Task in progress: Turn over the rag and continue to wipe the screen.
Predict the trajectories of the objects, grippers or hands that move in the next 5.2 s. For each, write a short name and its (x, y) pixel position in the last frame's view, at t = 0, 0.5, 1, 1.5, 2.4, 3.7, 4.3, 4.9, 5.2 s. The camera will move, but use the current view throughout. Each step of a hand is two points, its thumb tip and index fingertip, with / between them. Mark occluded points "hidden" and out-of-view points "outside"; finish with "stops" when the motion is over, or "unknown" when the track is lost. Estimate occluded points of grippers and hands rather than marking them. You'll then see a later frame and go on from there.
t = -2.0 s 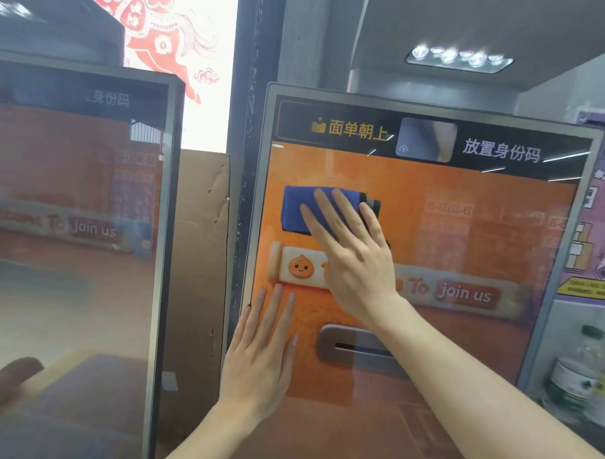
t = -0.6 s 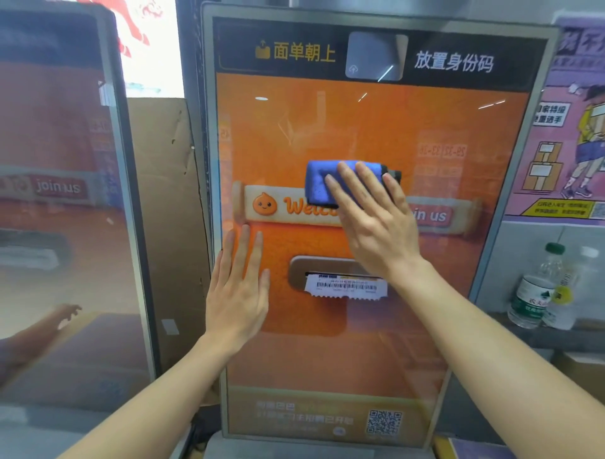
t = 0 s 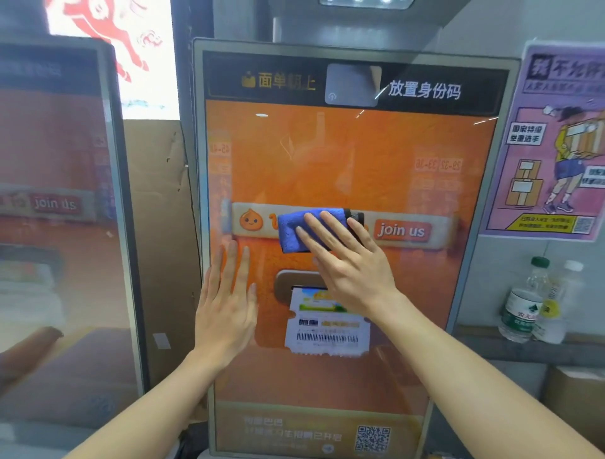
folded blue rag with black trim: (319, 230) (381, 189) (411, 205) (401, 236) (432, 280) (401, 232) (355, 289) (327, 269) (317, 286)
left hand: (252, 284)/(240, 248) (254, 286)/(240, 249) (284, 287)/(273, 249) (323, 290)/(317, 251) (325, 288)/(318, 248) (291, 296)/(275, 258) (261, 295)/(246, 257) (249, 306)/(240, 269) (246, 308)/(235, 271)
right hand: (320, 250)/(307, 222) (365, 216)/(369, 182) (404, 226)/(398, 193) (399, 257)/(388, 229) (426, 300)/(419, 272) (389, 251)/(388, 220) (350, 307)/(341, 279) (316, 291)/(313, 261) (315, 302)/(303, 275)

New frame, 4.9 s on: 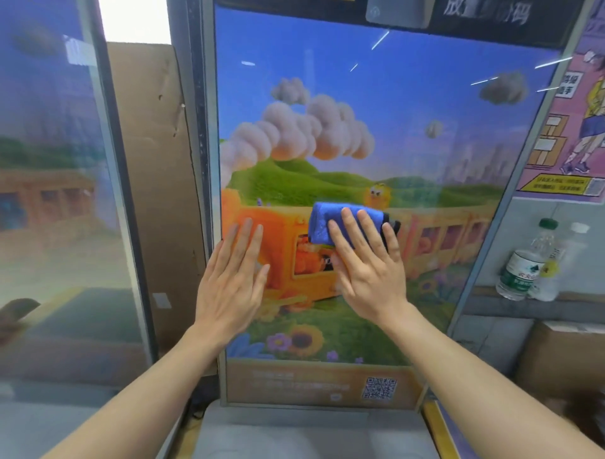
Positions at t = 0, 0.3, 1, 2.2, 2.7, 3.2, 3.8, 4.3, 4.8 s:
folded blue rag with black trim: (351, 225) (338, 243) (303, 251) (270, 212) (268, 281) (277, 264) (323, 236) (340, 280) (336, 274)
left hand: (264, 264)/(254, 224) (261, 266)/(249, 227) (256, 304)/(250, 267) (257, 334)/(249, 299) (255, 347)/(248, 314) (254, 349)/(250, 312) (253, 334)/(249, 306) (268, 272)/(266, 239) (293, 234)/(300, 201)
right hand: (337, 248)/(337, 217) (334, 260)/(324, 231) (294, 272)/(288, 241) (255, 239)/(250, 204) (261, 301)/(251, 273) (265, 288)/(259, 257) (304, 260)/(305, 229) (337, 297)/(326, 271) (324, 295)/(321, 266)

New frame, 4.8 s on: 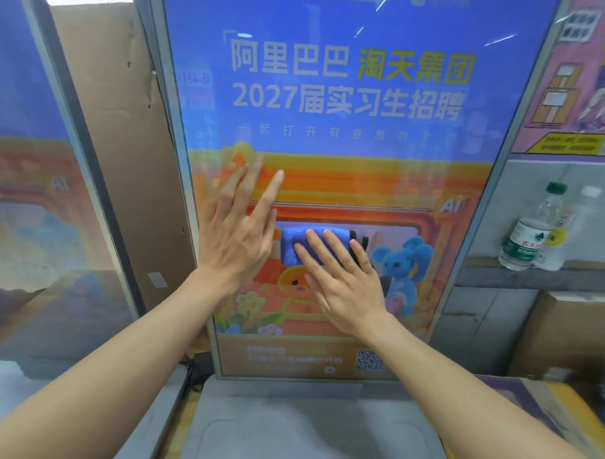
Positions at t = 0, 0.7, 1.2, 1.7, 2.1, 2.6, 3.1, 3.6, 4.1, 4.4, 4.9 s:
folded blue rag with black trim: (320, 247) (373, 222) (395, 247) (396, 261) (444, 212) (417, 292) (426, 242) (392, 278) (384, 254) (359, 291) (353, 251)
left hand: (270, 206)/(275, 169) (304, 195)/(299, 160) (309, 203)/(301, 163) (307, 204)/(302, 164) (305, 204)/(303, 164) (306, 204)/(302, 163) (309, 204)/(305, 163) (304, 202)/(303, 164) (293, 201)/(300, 167) (291, 202)/(300, 169) (287, 202)/(297, 171)
right hand: (309, 268)/(302, 239) (355, 248)/(361, 212) (387, 266)/(380, 237) (385, 282)/(380, 253) (429, 231)/(430, 200) (408, 309)/(404, 283) (410, 260)/(413, 231) (385, 292)/(377, 269) (367, 272)/(369, 244) (354, 305)/(343, 282) (336, 270)/(339, 242)

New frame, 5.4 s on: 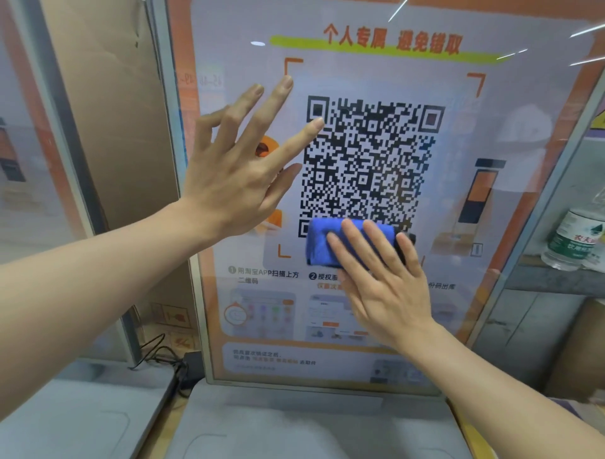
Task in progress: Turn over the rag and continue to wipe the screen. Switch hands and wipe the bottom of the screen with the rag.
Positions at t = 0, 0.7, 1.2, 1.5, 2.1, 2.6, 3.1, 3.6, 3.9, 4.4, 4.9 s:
folded blue rag with black trim: (355, 245) (321, 266) (325, 273) (323, 271) (321, 241) (303, 262) (268, 293) (258, 232) (248, 280) (244, 277) (234, 290)
left hand: (294, 154)/(313, 110) (278, 271)/(287, 256) (313, 328)/(326, 275) (318, 332)/(325, 274) (313, 288)/(322, 238) (298, 299)/(302, 250) (270, 330)/(273, 281) (269, 273)/(266, 223) (255, 312)/(258, 270) (248, 311)/(250, 268) (233, 319)/(238, 278)
right hand: (344, 263)/(338, 226) (343, 284)/(322, 243) (401, 159)/(411, 109) (399, 116)/(406, 51) (403, 115)/(412, 56) (407, 113)/(415, 57) (404, 114)/(412, 61) (405, 115)/(413, 62) (403, 115)/(411, 62) (362, 213)/(355, 172) (362, 223)/(356, 186)

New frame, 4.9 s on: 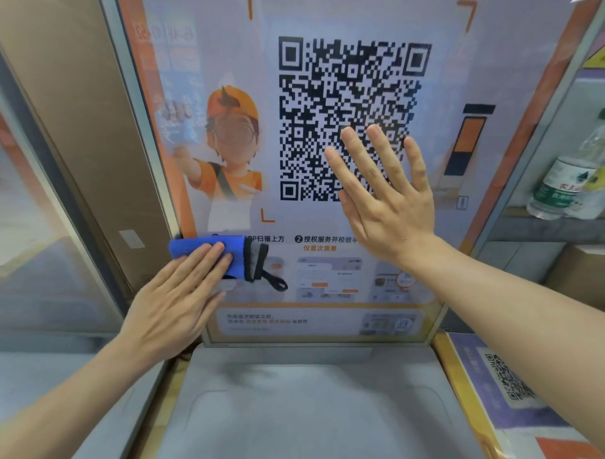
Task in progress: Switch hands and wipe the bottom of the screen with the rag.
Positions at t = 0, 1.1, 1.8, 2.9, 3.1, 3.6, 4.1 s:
folded blue rag with black trim: (219, 257) (249, 274) (285, 258) (338, 282) (344, 298) (367, 276) (384, 290)
left hand: (222, 285)/(222, 246) (262, 305)/(255, 268) (292, 288)/(290, 250) (340, 312)/(345, 276) (343, 325)/(350, 290) (370, 306)/(372, 270) (385, 317)/(390, 280)
right hand: (346, 181)/(338, 141) (349, 179)/(342, 143) (349, 179)/(343, 144) (397, 180)/(386, 144) (398, 179)/(387, 145) (400, 181)/(386, 147) (422, 189)/(400, 161)

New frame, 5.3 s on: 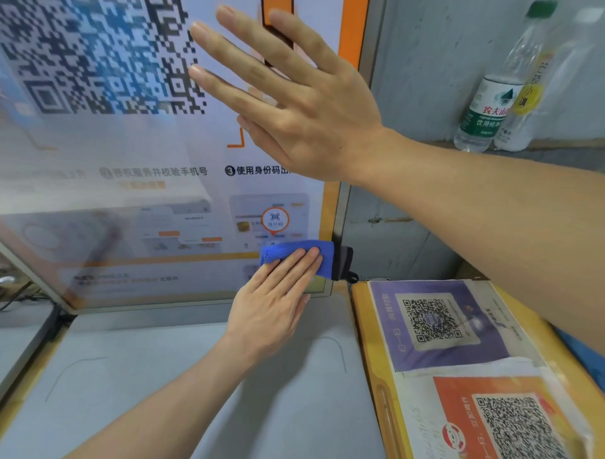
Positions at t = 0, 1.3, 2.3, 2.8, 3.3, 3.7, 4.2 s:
folded blue rag with black trim: (306, 261) (286, 245) (271, 270) (258, 249) (260, 248) (211, 266) (216, 243)
left hand: (304, 285)/(310, 251) (286, 268)/(287, 233) (156, 239)/(137, 200) (158, 240)/(140, 202) (126, 241)/(106, 205) (66, 236)/(20, 199) (58, 245)/(27, 207)
right hand: (247, 91)/(206, 53) (277, 169)/(240, 143) (271, 273)/(249, 264) (272, 255)/(238, 237) (280, 249)/(239, 235) (220, 269)/(187, 256) (229, 247)/(189, 234)

